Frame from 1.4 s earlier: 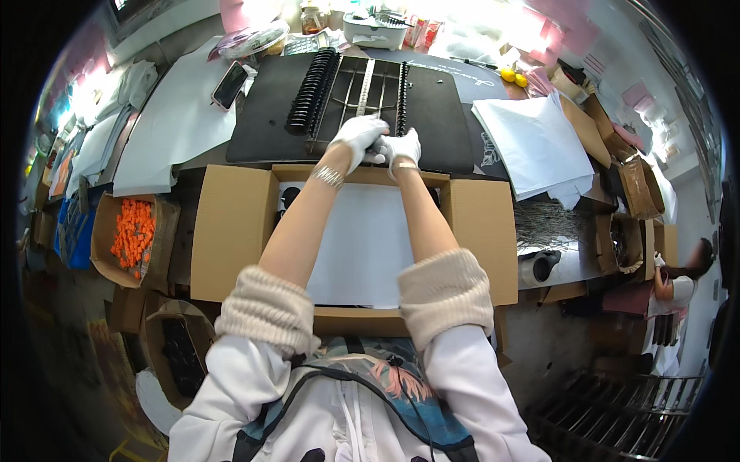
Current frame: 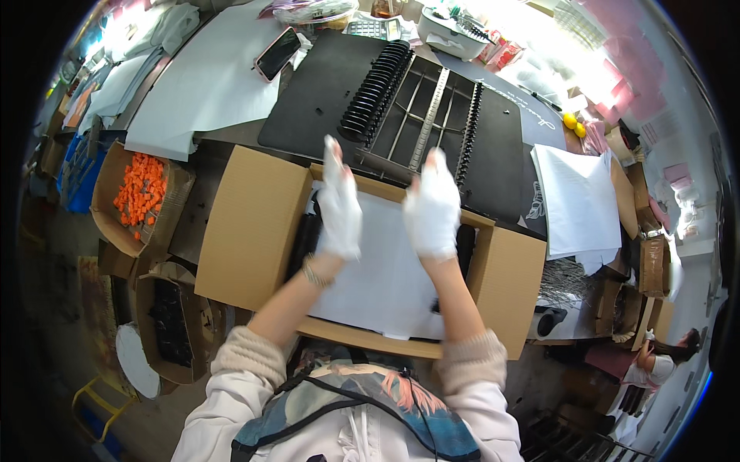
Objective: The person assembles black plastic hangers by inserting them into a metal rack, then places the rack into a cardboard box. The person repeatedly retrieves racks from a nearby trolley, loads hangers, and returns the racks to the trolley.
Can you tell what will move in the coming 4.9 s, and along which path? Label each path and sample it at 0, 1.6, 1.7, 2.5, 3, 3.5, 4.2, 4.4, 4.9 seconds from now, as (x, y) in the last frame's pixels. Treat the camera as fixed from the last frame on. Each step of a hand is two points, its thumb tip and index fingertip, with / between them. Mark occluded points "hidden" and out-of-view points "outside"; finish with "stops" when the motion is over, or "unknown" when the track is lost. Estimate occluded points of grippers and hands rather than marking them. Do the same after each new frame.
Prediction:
stack of black oval pieces: (375, 90) hidden hidden (353, 154) (392, 305) (438, 313) (446, 316) (446, 316) hidden
left hand: (354, 176)/(341, 150) (405, 81)/(387, 85) (400, 89)/(381, 91) (366, 132)/(367, 132) (388, 282)/(392, 282) (425, 328)/(426, 288) (427, 315)/(428, 302) (409, 302)/(405, 297) (349, 297)/(346, 299)
right hand: (418, 178)/(437, 150) (416, 141)/(424, 143) (415, 141)/(423, 142) (350, 158)/(355, 153) (385, 302)/(384, 305) (436, 326)/(443, 295) (431, 236)/(433, 219) (414, 127)/(435, 121) (343, 211)/(344, 186)

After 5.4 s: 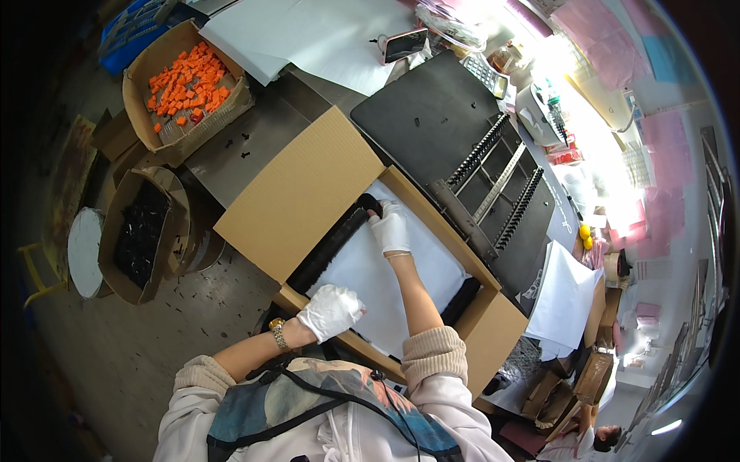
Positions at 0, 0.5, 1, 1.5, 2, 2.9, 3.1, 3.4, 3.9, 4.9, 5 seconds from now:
metal rack with notched rails: (497, 188) (497, 188) (497, 188) (497, 188) (500, 182) (566, 169) (542, 147) (544, 157) (473, 131) (69, 254) (70, 253)
left hand: (360, 313)/(355, 310) (360, 313)/(355, 312) (370, 290)/(369, 281) (374, 206)/(368, 199) (380, 229)/(380, 215) (527, 184)/(514, 187) (518, 186)/(506, 191) (525, 193)/(512, 200) (439, 149)/(433, 149) (83, 280)/(79, 290) (84, 279)/(80, 290)
right hand: (370, 214)/(378, 203) (374, 210)/(386, 200) (374, 221)/(376, 207) (373, 215)/(374, 210) (491, 197)/(501, 191) (646, 220)/(628, 189) (579, 187)/(604, 157) (589, 144)/(602, 136) (613, 173)/(589, 159) (126, 131)/(122, 140) (127, 131)/(122, 140)

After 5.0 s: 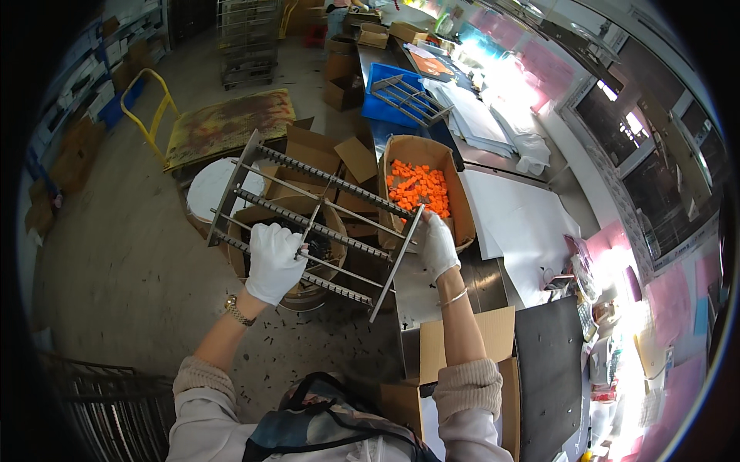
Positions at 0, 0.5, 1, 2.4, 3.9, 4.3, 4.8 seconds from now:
metal rack with notched rails: (316, 221) (283, 207) (283, 192) outside hidden hidden hidden
left hand: (300, 245)/(295, 248) (281, 212)/(276, 214) (279, 192)/(277, 192) outside unknown
right hand: (423, 215)/(416, 215) (431, 233)/(432, 233) (543, 304)/(541, 302) outside (75, 383)/(76, 369) (76, 360)/(77, 341) (93, 387)/(96, 381)

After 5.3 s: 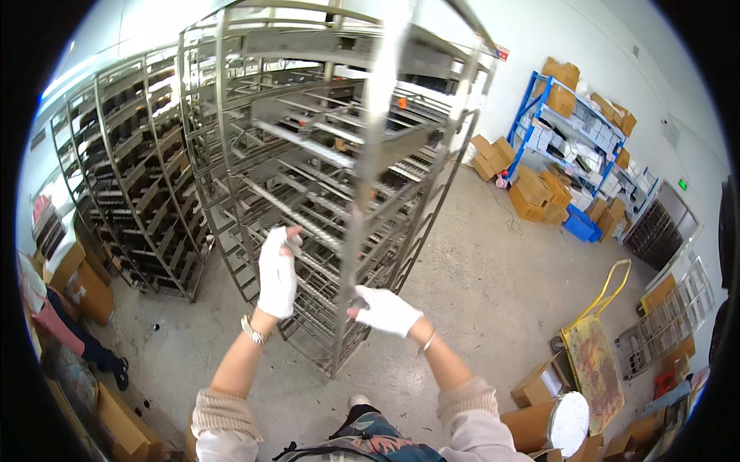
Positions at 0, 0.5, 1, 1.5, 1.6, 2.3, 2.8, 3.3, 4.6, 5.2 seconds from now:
tall steel rack trolley: (330, 196) (347, 170) (321, 174) (326, 176) (327, 177) (380, 155) (423, 171) (391, 158) (413, 329) (413, 329)
metal rack loaded with black pieces: hidden hidden hidden hidden hidden (351, 111) (351, 111) (351, 111) (351, 111) (294, 51)
orange plastic clip: hidden hidden hidden hidden hidden (358, 57) (358, 57) (358, 57) (358, 57) (307, 16)
left hand: (290, 245)/(295, 232) (266, 225)/(268, 231) (264, 237)/(255, 244) (219, 156)/(222, 163) (226, 146)/(230, 151) (242, 240)/(248, 241) (265, 317)/(236, 305) (242, 304)/(217, 301) unknown
right hand: (359, 302)/(356, 294) (439, 180)/(447, 175) (445, 159)/(444, 162) (456, 183)/(455, 193) (455, 189)/(451, 200) (346, 290)/(353, 285) (536, 237)/(545, 238) (534, 237)/(532, 240) (477, 284)/(474, 275) (285, 14)/(301, 16)

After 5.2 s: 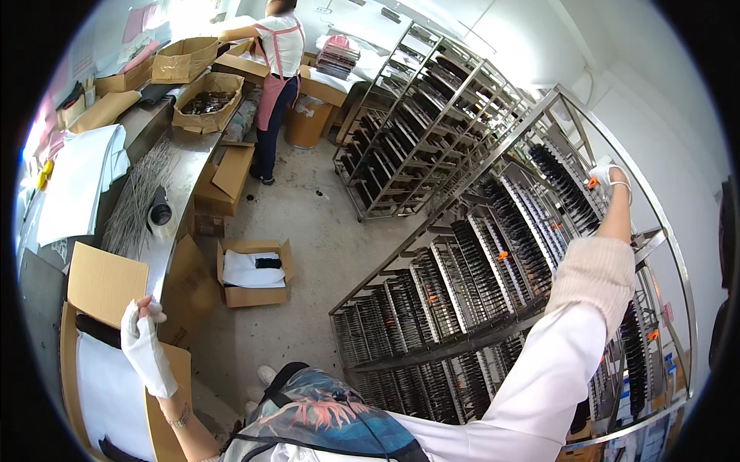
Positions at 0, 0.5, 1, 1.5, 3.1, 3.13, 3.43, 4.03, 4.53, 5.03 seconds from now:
metal rack loaded with black pieces: (572, 191) (440, 232) (271, 285) (212, 309) hidden hidden hidden hidden hidden hidden
orange plastic clip: (592, 182) (455, 254) (293, 255) (218, 277) hidden hidden hidden hidden hidden hidden
left hand: (143, 308)/(147, 299) (234, 268)/(235, 247) (267, 308)/(262, 310) (210, 313)/(207, 315) (95, 420)/(90, 420) (96, 419)/(90, 421) (98, 430)/(95, 430) unknown
right hand: (585, 172)/(590, 181) (436, 239)/(446, 238) (300, 306)/(297, 286) (226, 315)/(218, 284) unknown

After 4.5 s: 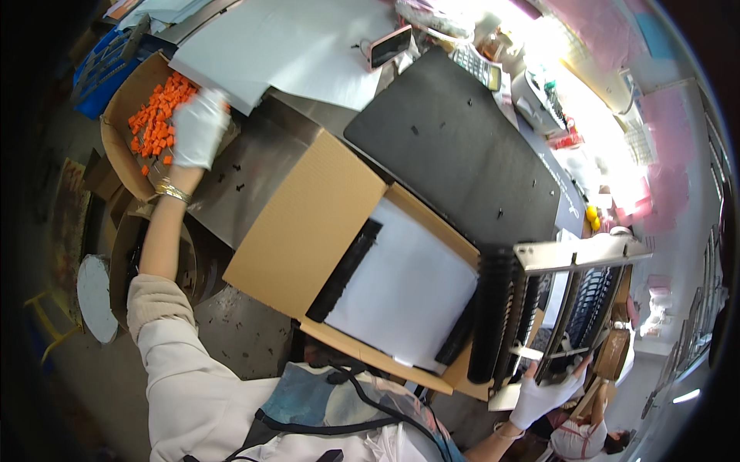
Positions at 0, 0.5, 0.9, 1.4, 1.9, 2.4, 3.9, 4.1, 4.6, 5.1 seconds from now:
metal rack loaded with black pieces: (549, 318) (525, 300) (527, 297) (606, 208) (516, 194) (505, 198) (505, 198) (505, 198) (493, 185) (483, 172)
left hand: (221, 104)/(215, 104) (379, 293)/(384, 266) (422, 261)/(419, 237) (596, 247)/(642, 215) (510, 251)/(500, 247) (497, 315)/(489, 313) (498, 268)/(484, 258) (495, 268)/(475, 263) (498, 267)/(479, 260) (476, 251)/(456, 238)
right hand: (538, 358)/(592, 355) (516, 343)/(576, 334) (519, 345)/(575, 331) (553, 247)/(605, 258) (394, 270)/(391, 267) (368, 221)/(373, 220) (544, 226)/(546, 216) (551, 176)/(554, 177) (545, 140)/(532, 148) (549, 143)/(540, 148)

